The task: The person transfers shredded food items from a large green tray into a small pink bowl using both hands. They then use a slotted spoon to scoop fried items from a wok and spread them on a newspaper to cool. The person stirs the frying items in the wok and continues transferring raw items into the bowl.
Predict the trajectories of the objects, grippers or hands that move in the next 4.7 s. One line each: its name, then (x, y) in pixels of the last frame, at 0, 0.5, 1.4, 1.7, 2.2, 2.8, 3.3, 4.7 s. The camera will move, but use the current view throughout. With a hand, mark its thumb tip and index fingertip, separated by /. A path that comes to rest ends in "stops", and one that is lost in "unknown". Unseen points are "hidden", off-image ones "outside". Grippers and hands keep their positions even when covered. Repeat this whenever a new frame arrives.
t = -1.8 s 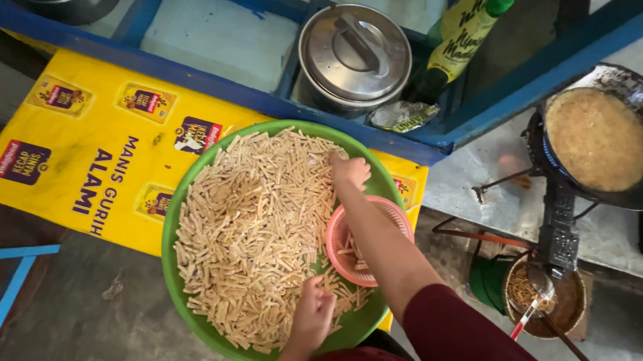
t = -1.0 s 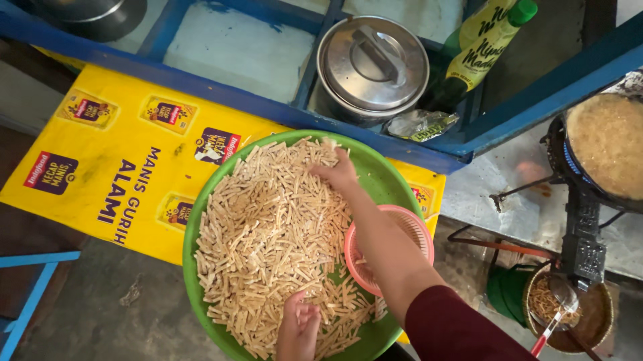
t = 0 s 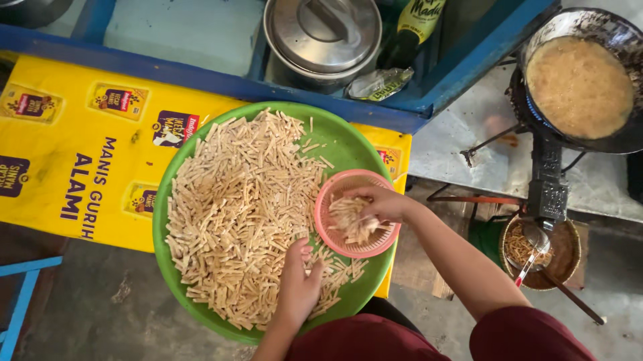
handful of pale dough sticks: (352, 217) (350, 234) hidden hidden hidden hidden hidden hidden
handful of pale dough sticks: hidden hidden (285, 159) (308, 176) (355, 210) hidden hidden hidden
left hand: (320, 262)/(307, 241) (314, 283)/(300, 266) (276, 277)/(284, 280) (271, 305)/(265, 297) (287, 277)/(280, 263) (270, 323)/(263, 312) (283, 287)/(278, 274) (328, 261)/(318, 250)
right hand: (363, 218)/(345, 197) (291, 137)/(310, 123) (281, 172)/(281, 150) (310, 176)/(303, 162) (370, 218)/(347, 209) (267, 186)/(273, 168) (286, 230)/(276, 187) (321, 213)/(317, 195)

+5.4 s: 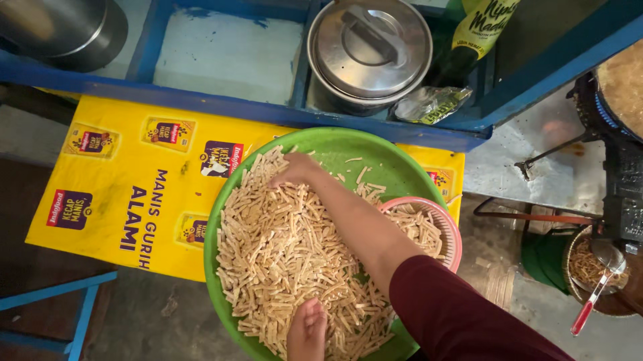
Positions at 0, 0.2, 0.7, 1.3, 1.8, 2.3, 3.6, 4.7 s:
handful of pale dough sticks: (277, 170) (273, 179) (282, 174) (403, 223) hidden hidden hidden hidden
left hand: (323, 314)/(316, 300) (318, 308)/(311, 294) (311, 314)/(303, 299) (333, 292)/(330, 279) (397, 302)/(389, 279) (365, 314)/(356, 298) (319, 356)/(313, 344) (342, 336)/(338, 323)
right hand: (270, 187)/(287, 153) (273, 200)/(281, 160) (285, 190)/(294, 162) (414, 245)/(395, 223) (404, 270)/(400, 238) (394, 269)/(393, 231) (327, 287)/(317, 231) (423, 285)/(411, 249)

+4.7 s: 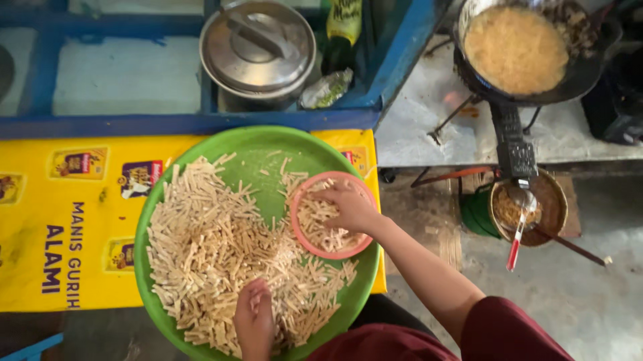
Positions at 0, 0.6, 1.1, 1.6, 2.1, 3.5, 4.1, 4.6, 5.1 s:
handful of pale dough sticks: hidden hidden hidden (262, 236) (293, 217) hidden hidden hidden hidden
left hand: (265, 292)/(261, 282) (263, 283)/(259, 275) (252, 257)/(239, 244) (273, 267)/(247, 223) (283, 254)/(240, 219) (331, 226)/(304, 194) (310, 226)/(278, 188) (254, 235)/(223, 213) (246, 235)/(220, 215)
right hand: (329, 227)/(314, 198) (312, 229)/(314, 189) (263, 262)/(237, 227) (269, 253)/(254, 239) (295, 236)/(287, 215) (329, 201)/(326, 172) (314, 238)/(311, 220) (298, 283)/(268, 238) (300, 286)/(272, 253)

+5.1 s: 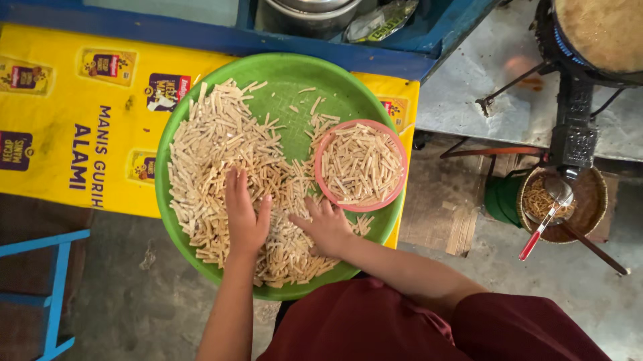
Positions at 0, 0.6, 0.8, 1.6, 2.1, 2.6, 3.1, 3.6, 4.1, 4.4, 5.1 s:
handful of pale dough sticks: hidden (313, 223) (345, 191) hidden hidden hidden hidden hidden hidden hidden hidden
handful of pale dough sticks: hidden hidden hidden hidden hidden hidden hidden (326, 247) (344, 200) (360, 174) hidden
left hand: (268, 195)/(243, 170) (267, 197)/(242, 171) (268, 197)/(244, 172) (275, 200)/(254, 174) (276, 202)/(254, 175) (275, 199)/(253, 172) (273, 200)/(252, 174) (271, 201)/(251, 176) (273, 200)/(254, 175) (275, 202)/(257, 175) (272, 196)/(253, 170)
right hand: (315, 254)/(290, 216) (316, 232)/(307, 225) (348, 204)/(338, 188) (335, 210)/(325, 178) (342, 191)/(343, 155) (315, 255)/(302, 239) (327, 270)/(313, 234) (330, 254)/(321, 243) (344, 209)/(340, 201) (355, 179)/(350, 164) (319, 248)/(313, 222)

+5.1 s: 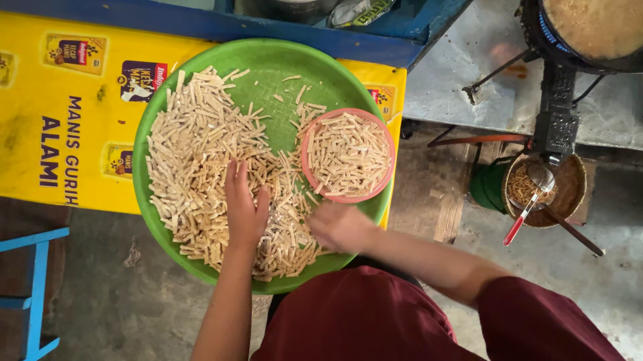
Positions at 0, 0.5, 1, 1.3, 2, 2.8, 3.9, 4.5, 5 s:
left hand: (264, 188)/(243, 162) (263, 191)/(243, 166) (261, 190)/(242, 164) (260, 193)/(239, 167) (325, 203)/(320, 200) (308, 174)/(297, 150) (324, 185)/(301, 153) (340, 164)/(321, 133) (337, 173)/(323, 137)
right hand: (314, 238)/(306, 212) (333, 247)/(330, 216) (332, 240)/(327, 237) (338, 223)/(331, 221) (381, 191)/(373, 165) (327, 232)/(329, 215) (360, 177)/(352, 159) (343, 179)/(353, 148) (345, 179)/(350, 144)

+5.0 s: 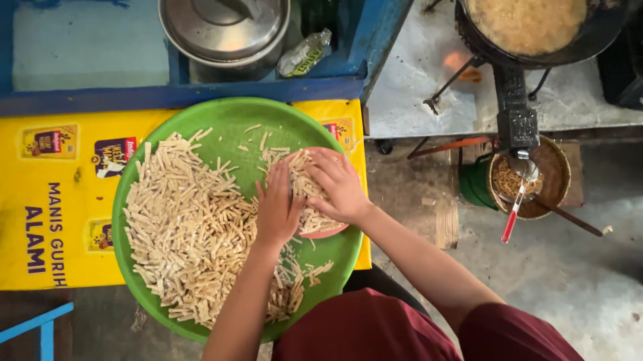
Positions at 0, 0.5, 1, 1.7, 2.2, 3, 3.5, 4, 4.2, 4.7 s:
handful of pale dough sticks: hidden hidden (252, 269) (256, 264) (298, 174) hidden hidden hidden hidden hidden
left hand: (303, 193)/(284, 163) (240, 211)/(231, 196) (221, 226)/(214, 213) (227, 232)/(216, 217) (281, 175)/(284, 152) (319, 185)/(295, 152) (320, 218)/(283, 180) (324, 229)/(289, 186) (322, 217)/(279, 185) (323, 224)/(286, 188)
right hand: (309, 198)/(307, 165) (287, 286)/(258, 256) (270, 297)/(243, 287) (270, 280)/(256, 266) (306, 190)/(293, 165) (322, 178)/(312, 150) (299, 158)/(290, 148) (314, 210)/(294, 171) (314, 201)/(300, 165) (305, 204)/(289, 171)

